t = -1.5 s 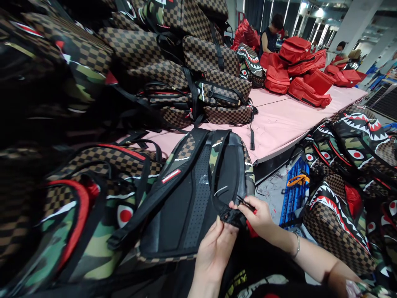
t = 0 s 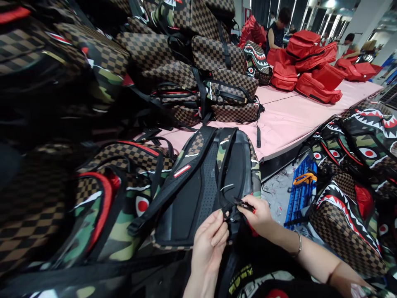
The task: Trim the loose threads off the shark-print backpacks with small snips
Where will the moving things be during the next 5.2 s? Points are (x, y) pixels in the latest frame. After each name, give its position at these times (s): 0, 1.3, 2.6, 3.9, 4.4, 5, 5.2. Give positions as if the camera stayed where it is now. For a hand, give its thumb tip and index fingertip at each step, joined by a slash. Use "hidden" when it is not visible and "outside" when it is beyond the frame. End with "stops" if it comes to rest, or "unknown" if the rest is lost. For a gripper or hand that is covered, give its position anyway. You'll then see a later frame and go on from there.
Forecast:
checkered camo shark-print backpack: (209, 187) (204, 188) (204, 187) (210, 196) (210, 194) (203, 195) (202, 194)
small thread snips with red ribbon: (244, 205) (246, 208) (240, 212) (266, 200) (237, 200) (177, 210) (169, 223)
left hand: (225, 214)/(226, 217) (227, 211)/(228, 216) (229, 209)/(231, 217) (158, 226)/(146, 219) (136, 210)/(131, 201) (136, 224)/(131, 223) (134, 225)/(128, 223)
right hand: (239, 206)/(239, 210) (250, 212)/(248, 204) (249, 216)/(246, 209) (258, 203)/(264, 209) (231, 196)/(225, 203) (172, 215)/(159, 212) (162, 218)/(141, 224)

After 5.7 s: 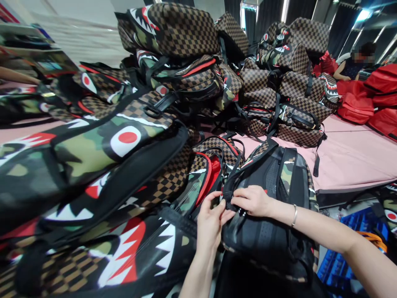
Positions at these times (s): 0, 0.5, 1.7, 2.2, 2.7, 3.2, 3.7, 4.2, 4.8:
checkered camo shark-print backpack: (272, 207) (272, 206) (273, 202) (273, 202) (274, 203) (274, 200) (275, 201) (275, 199) (275, 198)
small thread snips with red ribbon: (243, 211) (246, 193) (241, 208) (240, 210) (241, 210) (249, 204) (252, 203) (253, 200) (252, 209)
left hand: (228, 201)/(220, 194) (236, 211)/(233, 208) (234, 212)/(232, 207) (236, 214)/(232, 209) (236, 216)/(234, 211) (241, 214)/(237, 212) (244, 214)/(240, 210) (240, 213)/(238, 210) (244, 212)/(241, 210)
right hand: (237, 204)/(231, 205) (234, 202)/(240, 205) (250, 208)/(246, 208) (249, 211)/(246, 209) (249, 210)/(246, 211) (242, 213)/(246, 207) (245, 205)/(246, 209) (249, 204)/(249, 203) (258, 213)/(255, 207)

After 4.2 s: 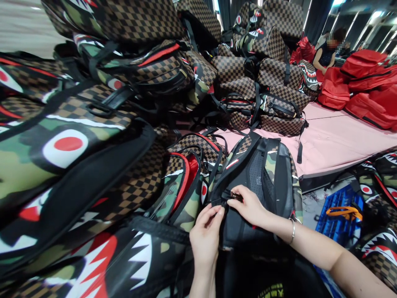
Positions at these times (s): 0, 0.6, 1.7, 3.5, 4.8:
checkered camo shark-print backpack: (257, 192) (257, 190) hidden (254, 181) (271, 122)
small thread snips with red ribbon: (234, 195) (234, 205) (242, 195) (298, 166) (315, 156)
right hand: (231, 201)/(231, 199) (239, 208)/(237, 203) (244, 197)/(242, 196) (294, 164)/(293, 163) (303, 158)/(306, 148)

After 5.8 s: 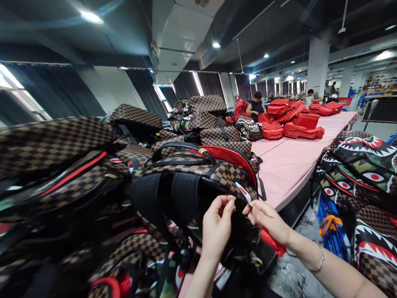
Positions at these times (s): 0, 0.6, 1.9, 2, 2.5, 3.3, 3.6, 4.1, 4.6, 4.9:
checkered camo shark-print backpack: (195, 203) (195, 203) (195, 203) (195, 203) (195, 203) (195, 203) (199, 205) (199, 211) (187, 220) (184, 222)
small thread snips with red ribbon: (250, 204) (244, 203) (249, 202) (250, 202) (248, 206) (257, 200) (247, 193) (250, 177) (205, 194) (194, 196)
left hand: (234, 202)/(235, 202) (232, 205)/(232, 205) (242, 208)/(237, 207) (241, 206)/(238, 205) (236, 207)/(235, 208) (207, 217)/(208, 209) (203, 208)/(181, 194) (179, 213)/(183, 205) (187, 211)/(194, 205) (201, 215)/(197, 203)
right hand: (248, 212)/(245, 216) (249, 203)/(251, 217) (255, 202)/(256, 215) (255, 203)/(256, 217) (251, 205)/(254, 221) (259, 198)/(253, 210) (241, 202)/(241, 184) (243, 179)/(242, 175) (217, 194)/(210, 186) (200, 188)/(200, 189)

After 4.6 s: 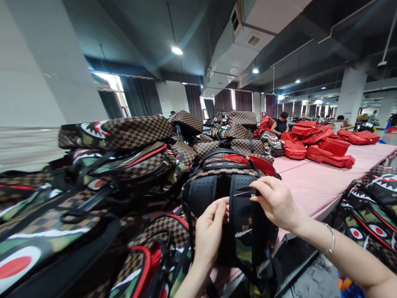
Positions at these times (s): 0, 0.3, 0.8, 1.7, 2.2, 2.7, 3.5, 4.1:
small thread snips with red ribbon: (246, 193) (236, 193) (238, 194) (237, 197) (236, 198) (234, 201) (235, 202) (236, 203)
left hand: (230, 204)/(232, 201) (239, 211)/(235, 200) (238, 214)/(233, 201) (227, 203)/(227, 203) (230, 213)/(223, 201) (231, 216)/(225, 202) (226, 209)/(227, 207) (226, 207)/(225, 208)
right hand: (255, 196)/(251, 188) (242, 187)/(241, 188) (241, 197)/(236, 193) (244, 195)/(244, 192) (244, 192)/(244, 192) (244, 195)/(242, 198) (242, 205)/(242, 199) (244, 199)/(245, 199)

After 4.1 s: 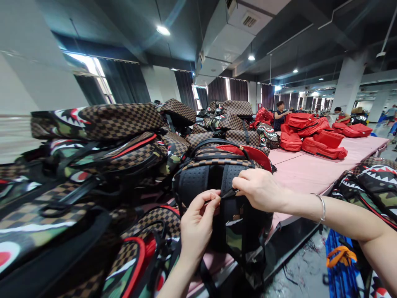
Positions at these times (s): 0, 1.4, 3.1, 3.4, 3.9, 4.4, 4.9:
checkered camo shark-print backpack: (222, 205) (225, 209) (231, 207) (230, 208) (232, 206) (231, 209) (238, 209)
small thread snips with red ribbon: (230, 194) (268, 184) (274, 190) (274, 192) (271, 191) (251, 204) (279, 188)
left hand: (218, 198)/(218, 199) (229, 237)/(237, 228) (248, 200)/(248, 205) (239, 195)/(239, 199) (243, 207)/(236, 195) (250, 209)/(246, 186) (237, 208)/(248, 201)
right hand: (238, 190)/(238, 190) (257, 182)/(253, 187) (263, 186)/(257, 194) (263, 187)/(258, 195) (261, 188)/(256, 199) (260, 203)/(259, 208) (270, 182)/(262, 192)

